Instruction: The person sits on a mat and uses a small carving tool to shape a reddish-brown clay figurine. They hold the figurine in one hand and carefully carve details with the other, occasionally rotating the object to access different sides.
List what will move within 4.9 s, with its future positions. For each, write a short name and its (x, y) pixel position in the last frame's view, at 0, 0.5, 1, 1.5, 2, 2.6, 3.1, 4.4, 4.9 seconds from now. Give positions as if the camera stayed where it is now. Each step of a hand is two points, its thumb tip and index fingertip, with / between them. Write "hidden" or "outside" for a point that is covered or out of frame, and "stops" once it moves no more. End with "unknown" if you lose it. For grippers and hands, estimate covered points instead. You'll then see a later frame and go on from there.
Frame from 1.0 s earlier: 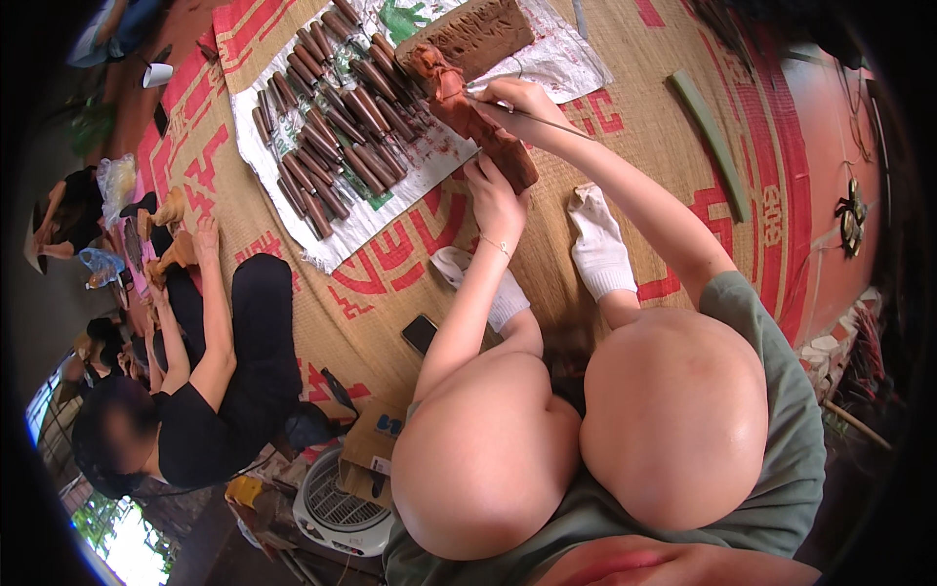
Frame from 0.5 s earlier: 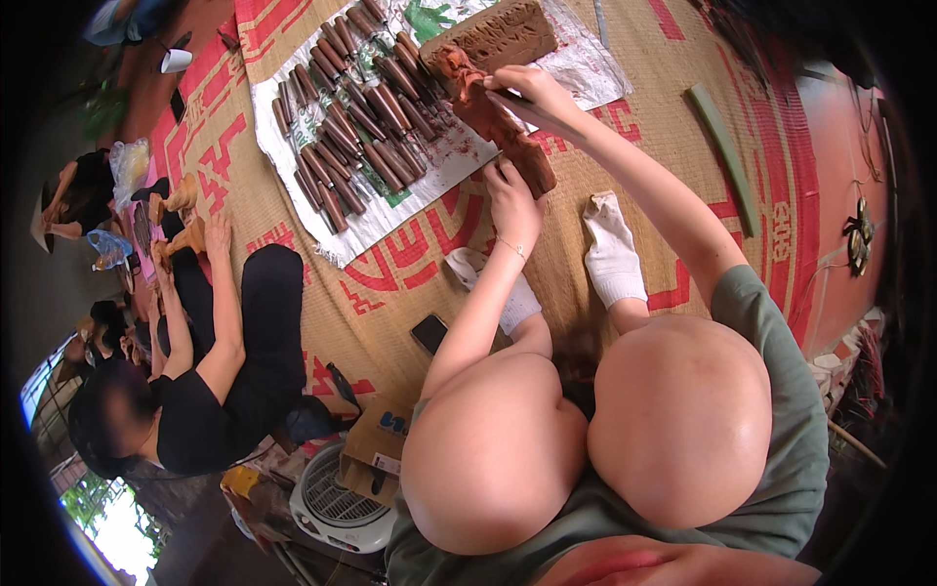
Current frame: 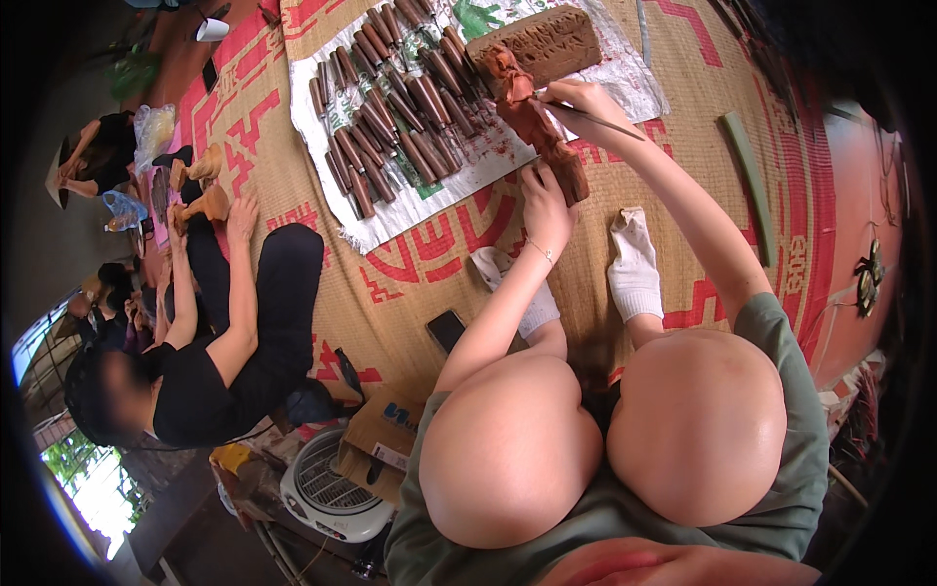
thin metal carving tool: (593, 119) (573, 90) (568, 121) (590, 101) (586, 100) (578, 123) (576, 93) (582, 87) (580, 105)
right hand: (542, 102)/(547, 95) (536, 89)/(540, 80) (540, 102)/(533, 89) (541, 91)/(543, 81) (544, 96)/(544, 88) (540, 106)/(539, 96) (538, 89)/(542, 81) (536, 85)/(533, 75) (541, 98)/(540, 87)

